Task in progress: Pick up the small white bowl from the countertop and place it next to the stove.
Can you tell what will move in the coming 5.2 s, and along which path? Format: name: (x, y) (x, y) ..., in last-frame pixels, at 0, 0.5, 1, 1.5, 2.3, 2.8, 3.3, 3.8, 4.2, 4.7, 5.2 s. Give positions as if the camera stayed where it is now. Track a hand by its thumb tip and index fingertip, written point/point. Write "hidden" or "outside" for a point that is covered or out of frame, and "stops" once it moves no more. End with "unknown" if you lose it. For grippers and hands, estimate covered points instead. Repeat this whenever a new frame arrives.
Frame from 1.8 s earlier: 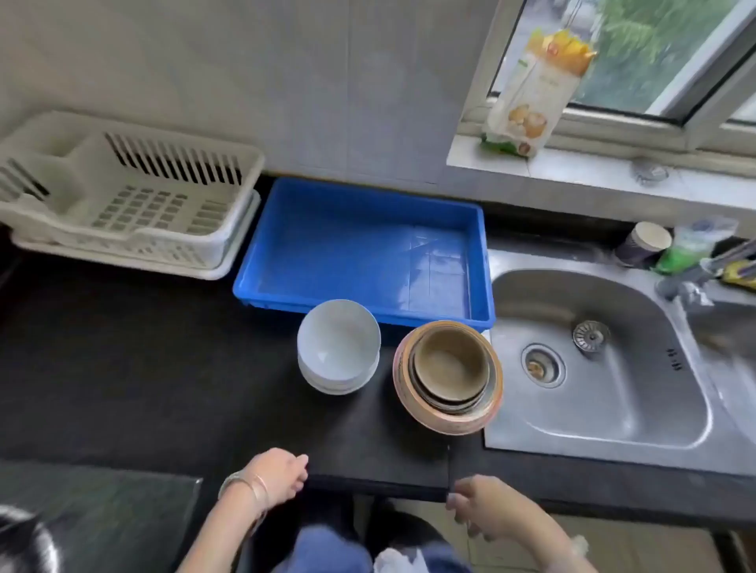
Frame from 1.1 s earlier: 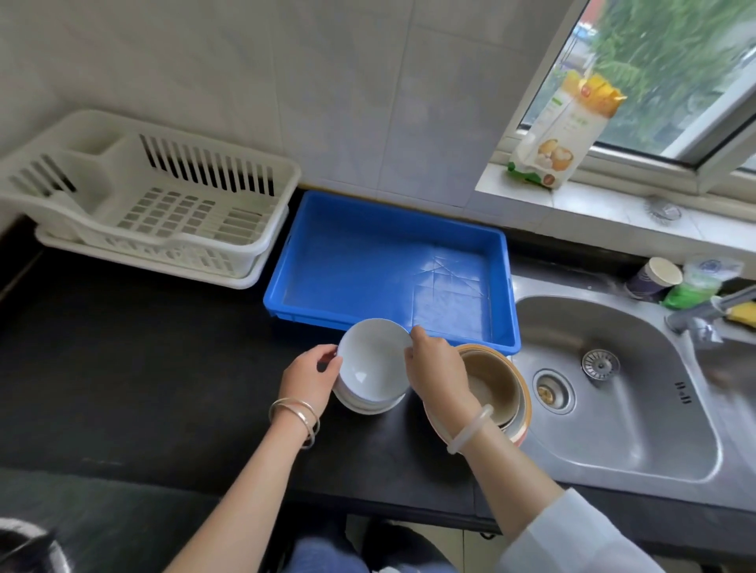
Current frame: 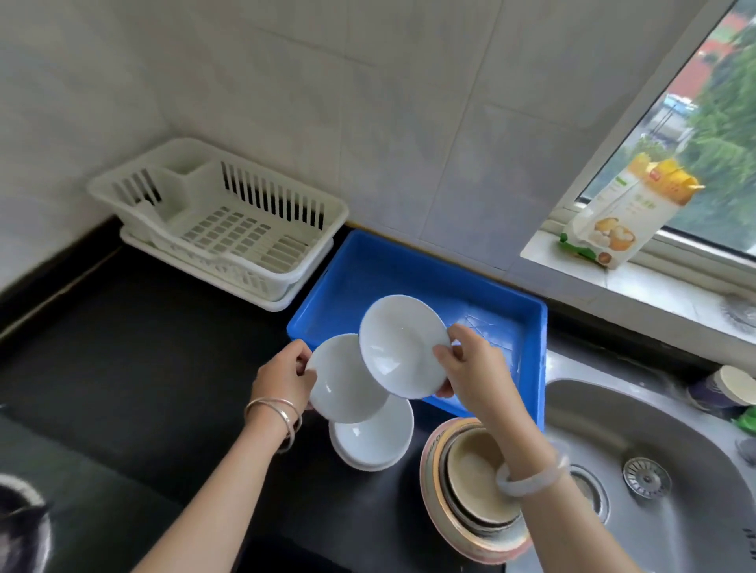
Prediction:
small white bowl: (404, 346) (237, 298) (131, 288) (127, 286) (104, 272) (92, 267) stops
small white bowl: (347, 378) (153, 336) (42, 332) (43, 326) (34, 320) stops
small white bowl: (373, 434) (373, 434) (373, 434) (373, 434) (373, 434) (373, 434) (373, 434) (373, 434) (372, 420) (394, 404) (412, 399)
left hand: (311, 367)/(315, 370) (109, 349)/(105, 344) (8, 360)/outside (15, 354)/(4, 348) (24, 341)/(16, 344) (22, 346)/(13, 345) (113, 347)/(119, 339) (326, 398)/(325, 386) (338, 416)/(338, 398) (338, 410)/(340, 399) (338, 406)/(342, 402)
right hand: (441, 346)/(440, 356) (261, 294)/(255, 289) (153, 289)/(150, 281) (147, 287)/(149, 279) (123, 280)/(140, 269) (113, 274)/(129, 268) (164, 279)/(156, 281) (390, 381)/(380, 377) (402, 393)/(408, 393) (430, 388)/(432, 390) (447, 391)/(448, 392)

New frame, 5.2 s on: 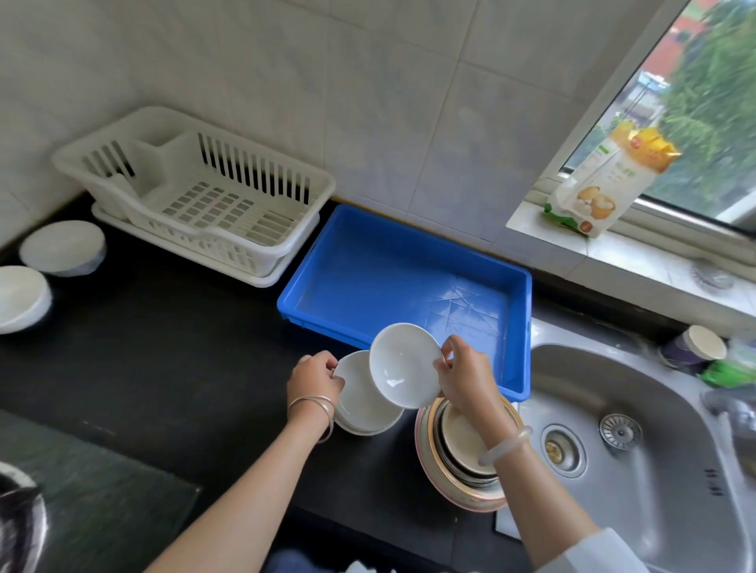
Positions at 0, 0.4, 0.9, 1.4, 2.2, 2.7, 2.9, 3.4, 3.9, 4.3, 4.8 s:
small white bowl: (406, 365) (385, 322) (242, 306) (152, 293) (142, 287) (120, 274) stops
small white bowl: (364, 396) (324, 355) (163, 357) (65, 349) (66, 340) (59, 334) stops
left hand: (334, 376)/(338, 372) (286, 351)/(291, 337) (118, 377)/(115, 361) (35, 381)/(24, 370) (57, 371)/(36, 366) (49, 363)/(30, 360) (50, 362)/(33, 359) (98, 373)/(101, 374) (277, 377)/(281, 367) (331, 397)/(331, 377) (332, 401)/(334, 386)
right hand: (440, 356)/(441, 357) (424, 318)/(415, 311) (278, 298)/(275, 291) (190, 294)/(185, 282) (170, 293)/(184, 279) (148, 281)/(164, 268) (149, 279)/(164, 269) (175, 277)/(166, 285) (354, 334)/(346, 336) (396, 377)/(398, 374) (406, 363)/(404, 362)

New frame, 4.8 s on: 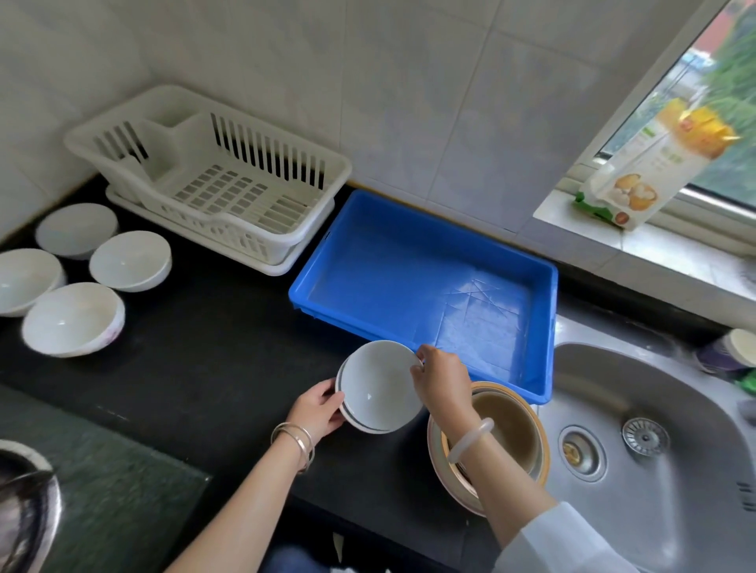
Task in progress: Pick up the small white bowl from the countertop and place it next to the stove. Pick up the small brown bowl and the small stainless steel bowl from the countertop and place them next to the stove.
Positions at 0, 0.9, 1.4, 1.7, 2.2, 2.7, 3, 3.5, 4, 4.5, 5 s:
small white bowl: (382, 384) (330, 326) (233, 304) (223, 298) (210, 292) (200, 286) stops
white bowl with blue motif: (359, 423) (258, 369) (168, 364) (159, 359) (155, 355) (154, 355) (150, 353) stops
small brown bowl: (508, 430) (508, 430) (508, 430) (508, 430) (508, 430) (508, 430) (508, 430) (508, 430) (508, 430) (504, 439) (525, 431)
left hand: (343, 396)/(345, 380) (219, 391)/(211, 369) (123, 399)/(112, 381) (118, 397)/(107, 378) (122, 390)/(106, 378) (116, 389)/(108, 385) (126, 392)/(112, 387) (269, 383)/(271, 372) (462, 408)/(460, 393) (467, 413)/(467, 397) (467, 413)/(470, 412)
right hand: (420, 360)/(419, 358) (367, 321)/(364, 322) (265, 304)/(266, 300) (253, 302)/(257, 298) (240, 298)/(243, 294) (231, 297)/(235, 291) (225, 299)/(233, 295) (339, 325)/(328, 330) (525, 417)/(526, 411) (540, 427)/(541, 430) (556, 429)/(563, 437)

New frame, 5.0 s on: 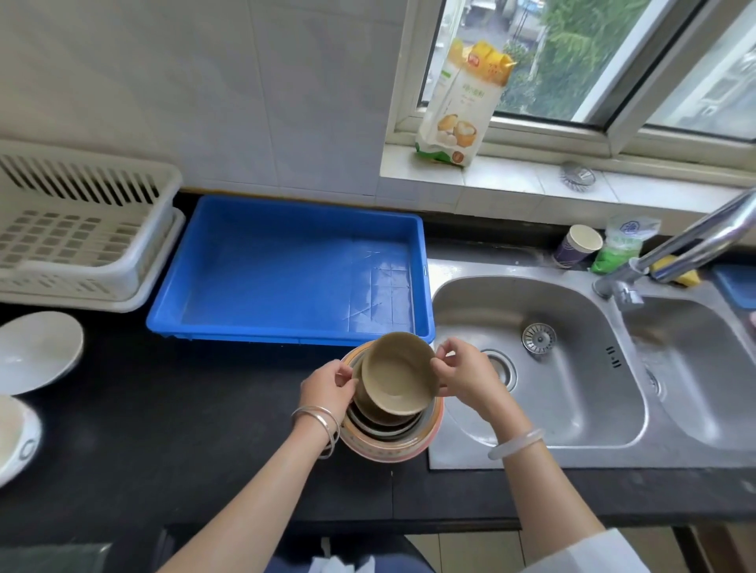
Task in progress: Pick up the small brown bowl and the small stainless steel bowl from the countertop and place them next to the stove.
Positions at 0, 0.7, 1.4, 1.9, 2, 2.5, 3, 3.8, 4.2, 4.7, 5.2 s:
small brown bowl: (399, 373) (327, 326) (121, 376) (115, 375) (110, 375) stops
small brown bowl: (373, 406) (273, 357) (89, 457) (90, 458) (92, 458) (92, 457) (73, 462) stops
small stainless steel bowl: hidden (387, 396) (387, 396) (387, 396) (387, 396) (387, 396) (387, 396) (386, 387) (409, 370) (420, 367) (428, 361)
left hand: (355, 376)/(357, 375) (233, 376)/(229, 375) (45, 505)/(29, 505) (42, 503)/(35, 495) (40, 502)/(35, 493) (32, 503)/(38, 490) (154, 423)/(163, 409) (348, 373)/(341, 357) (356, 386)/(347, 364) (356, 382)/(347, 357) (349, 369)/(351, 361)
right hand: (434, 361)/(439, 365) (363, 330)/(361, 324) (164, 361)/(161, 354) (156, 368)/(156, 360) (151, 368)/(153, 360) (151, 365)/(157, 359) (314, 335)/(301, 337) (418, 365)/(424, 370) (442, 361)/(448, 367) (452, 359)/(459, 366) (460, 353)/(467, 360)

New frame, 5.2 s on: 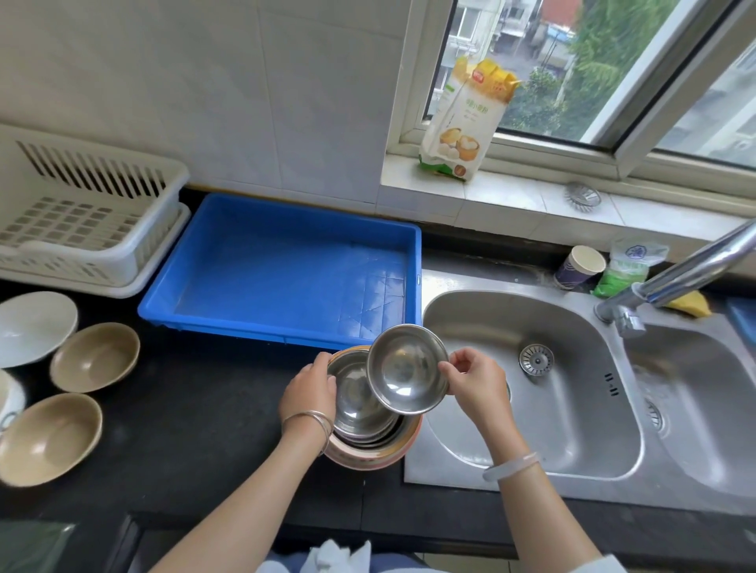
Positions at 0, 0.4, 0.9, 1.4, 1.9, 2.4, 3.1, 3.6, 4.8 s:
small stainless steel bowl: (408, 369) (407, 367) (320, 338) (184, 368) (174, 372) (167, 370) stops
small stainless steel bowl: (359, 398) (356, 387) (239, 380) (141, 456) (137, 458) (137, 456) (127, 455) stops
small stainless steel bowl: hidden hidden (354, 392) (354, 392) (354, 392) (354, 392) (354, 392) (354, 392) (388, 374)
left hand: (328, 370)/(331, 363) (330, 356)/(327, 372) (193, 376)/(201, 370) (92, 474)/(98, 473) (92, 477)/(100, 473) (87, 475)/(96, 469) (118, 432)/(128, 416) (323, 383)/(323, 376) (338, 395)/(330, 373)
right hand: (441, 364)/(446, 371) (439, 364)/(439, 365) (360, 335)/(357, 333) (232, 357)/(228, 358) (214, 368)/(216, 367) (208, 366)/(207, 364) (265, 345)/(256, 346) (386, 388)/(408, 365) (427, 361)/(425, 372)

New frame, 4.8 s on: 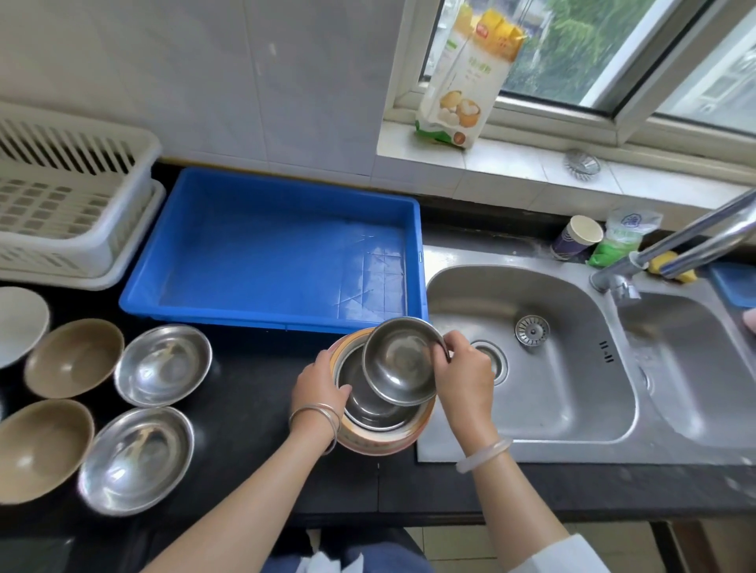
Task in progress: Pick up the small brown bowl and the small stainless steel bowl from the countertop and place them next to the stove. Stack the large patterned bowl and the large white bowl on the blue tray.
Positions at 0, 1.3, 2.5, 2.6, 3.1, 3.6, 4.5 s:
small stainless steel bowl: (405, 360) (364, 308) (248, 364) (250, 362) stops
stainless steel bowl: (371, 398) (303, 372) (243, 459) (243, 458) (241, 459) (238, 459) (230, 449)
left hand: (348, 382)/(337, 360) (256, 344)/(265, 341) (206, 428)/(222, 414) (204, 430)/(221, 409) (202, 429)/(224, 406) (201, 426)/(224, 403) (340, 381)/(333, 379)
right hand: (439, 343)/(438, 354) (395, 302)/(392, 302) (295, 354)/(286, 358) (295, 353)/(287, 354) (300, 350)/(296, 355) (300, 348)/(297, 354) (426, 369)/(424, 365)

